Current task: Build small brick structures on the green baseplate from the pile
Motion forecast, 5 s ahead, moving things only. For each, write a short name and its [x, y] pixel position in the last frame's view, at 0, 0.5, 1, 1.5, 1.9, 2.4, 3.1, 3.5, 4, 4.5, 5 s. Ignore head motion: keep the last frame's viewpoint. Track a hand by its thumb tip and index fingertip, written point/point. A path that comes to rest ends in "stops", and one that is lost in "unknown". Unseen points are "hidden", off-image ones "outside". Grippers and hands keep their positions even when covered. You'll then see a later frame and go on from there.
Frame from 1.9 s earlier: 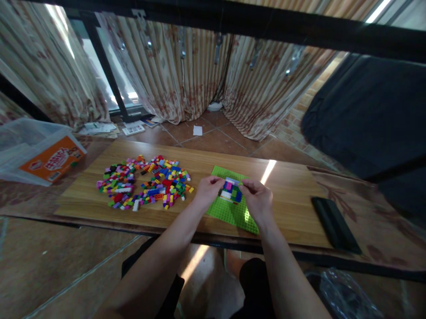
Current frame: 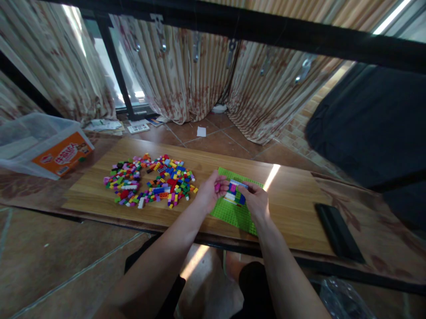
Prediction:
small pink brick: [218, 188] [217, 190] [220, 191] [213, 191] [188, 204] [187, 199] stops
left hand: [218, 171]/[227, 179] [209, 171]/[224, 178] [212, 169]/[229, 178] [212, 175]/[216, 180] [154, 189]/[160, 188] [159, 192]/[163, 193] [153, 180]/[159, 177] [158, 176]/[161, 171] [160, 174]/[162, 175] [165, 175]/[165, 172] [163, 177]/[168, 172]
right hand: [239, 186]/[241, 183] [239, 186]/[241, 184] [242, 187]/[240, 182] [216, 194]/[214, 192] [189, 206]/[187, 207] [189, 199]/[188, 196] [187, 201]/[184, 201] stops

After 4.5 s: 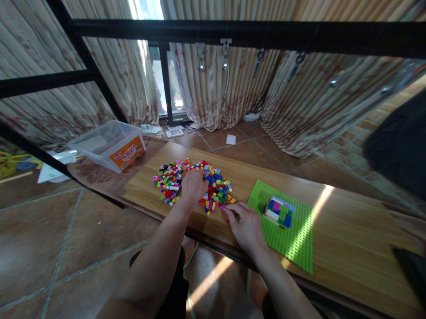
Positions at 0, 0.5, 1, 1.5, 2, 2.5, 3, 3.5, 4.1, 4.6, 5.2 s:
long red brick: hidden hidden hidden hidden hidden [224, 191] [237, 201] [239, 210] [223, 210] [286, 213] [287, 212]
left hand: [204, 180]/[204, 176] [202, 181]/[206, 177] [202, 186]/[206, 179] [207, 188]/[207, 180] [204, 185]/[208, 179] [222, 194]/[223, 187] [239, 204]/[243, 195] [233, 190]/[236, 186] [210, 180]/[213, 180] [240, 193]/[246, 190] [257, 208]/[267, 202]
right hand: [227, 209]/[223, 211] [227, 209]/[223, 212] [228, 210]/[222, 212] [227, 211]/[222, 213] [227, 210]/[222, 213] [233, 204]/[232, 197] [242, 207]/[236, 200] [243, 215]/[238, 213] [229, 213]/[223, 213] [294, 219]/[290, 217] [294, 218]/[291, 213]

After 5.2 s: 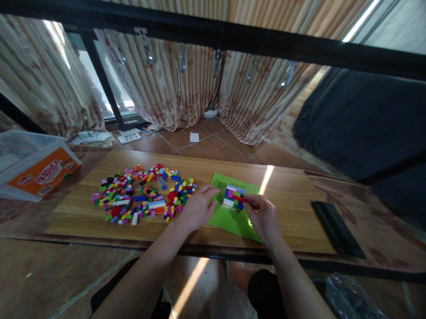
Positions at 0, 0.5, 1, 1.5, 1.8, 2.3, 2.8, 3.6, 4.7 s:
long red brick: [240, 198] [240, 200] [238, 199] [196, 209] [186, 203] [178, 212] stops
left hand: [214, 202]/[222, 194] [212, 201]/[220, 194] [209, 199]/[216, 193] [168, 187]/[174, 183] [162, 191]/[169, 188] [161, 195]/[167, 193] [141, 187]/[147, 184] [149, 179]/[152, 176] [223, 200]/[222, 199]
right hand: [244, 202]/[243, 198] [244, 203]/[243, 200] [246, 201]/[245, 201] [210, 210]/[207, 209] [200, 207]/[198, 205] [202, 203]/[198, 201] [201, 204]/[198, 203] [199, 208]/[194, 207] [248, 203]/[249, 197]

